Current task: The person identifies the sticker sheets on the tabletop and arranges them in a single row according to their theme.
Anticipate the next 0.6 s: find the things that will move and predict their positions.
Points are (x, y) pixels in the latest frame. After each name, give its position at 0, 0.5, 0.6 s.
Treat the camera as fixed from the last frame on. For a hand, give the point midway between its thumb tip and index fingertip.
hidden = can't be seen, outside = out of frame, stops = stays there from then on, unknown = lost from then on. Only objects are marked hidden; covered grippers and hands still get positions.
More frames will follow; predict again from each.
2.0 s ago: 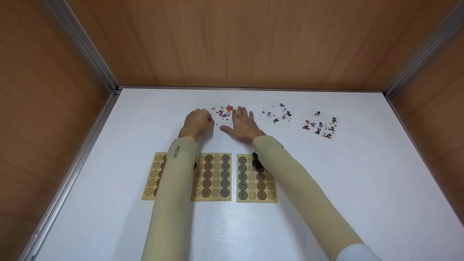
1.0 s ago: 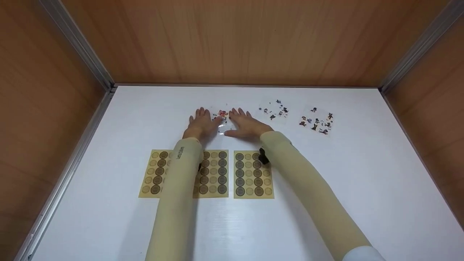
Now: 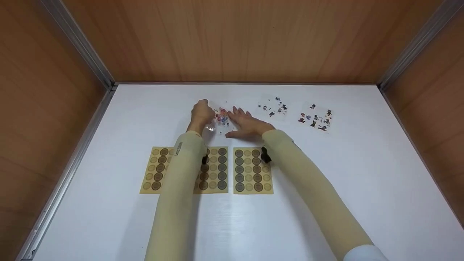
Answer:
right hand: (223, 124) (224, 120) (227, 114)

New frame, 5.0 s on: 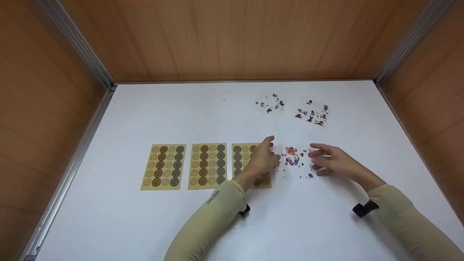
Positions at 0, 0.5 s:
right hand: (308, 153) (309, 140)

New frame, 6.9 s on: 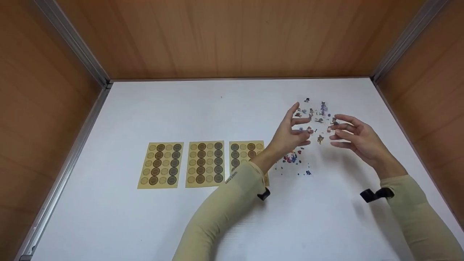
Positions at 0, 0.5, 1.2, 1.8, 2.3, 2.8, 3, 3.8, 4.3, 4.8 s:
clear sticker sheet with sparse small cartoon characters: hidden (335, 134) (336, 152) (337, 158) (333, 158) stops

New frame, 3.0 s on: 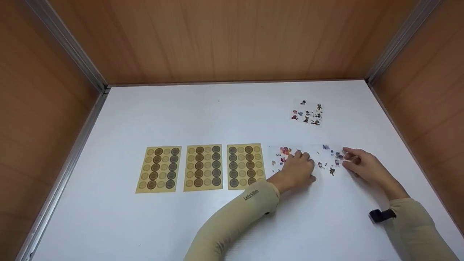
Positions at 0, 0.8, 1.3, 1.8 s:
left hand: (310, 171) (309, 171) (313, 166) (306, 119)
right hand: (340, 157) (339, 159) (341, 153) (338, 108)

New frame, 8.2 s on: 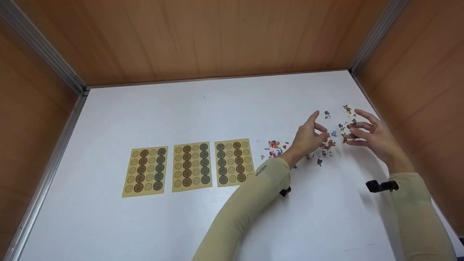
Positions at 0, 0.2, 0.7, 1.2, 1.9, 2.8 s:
clear sticker sheet with brown bear cartoons: (339, 126) (349, 132) (358, 143) (355, 147) stops
left hand: (321, 123) (331, 131) (344, 148) (346, 160) (346, 170) (346, 165)
right hand: (348, 121) (358, 128) (367, 140) (365, 142) (359, 146) (357, 148)

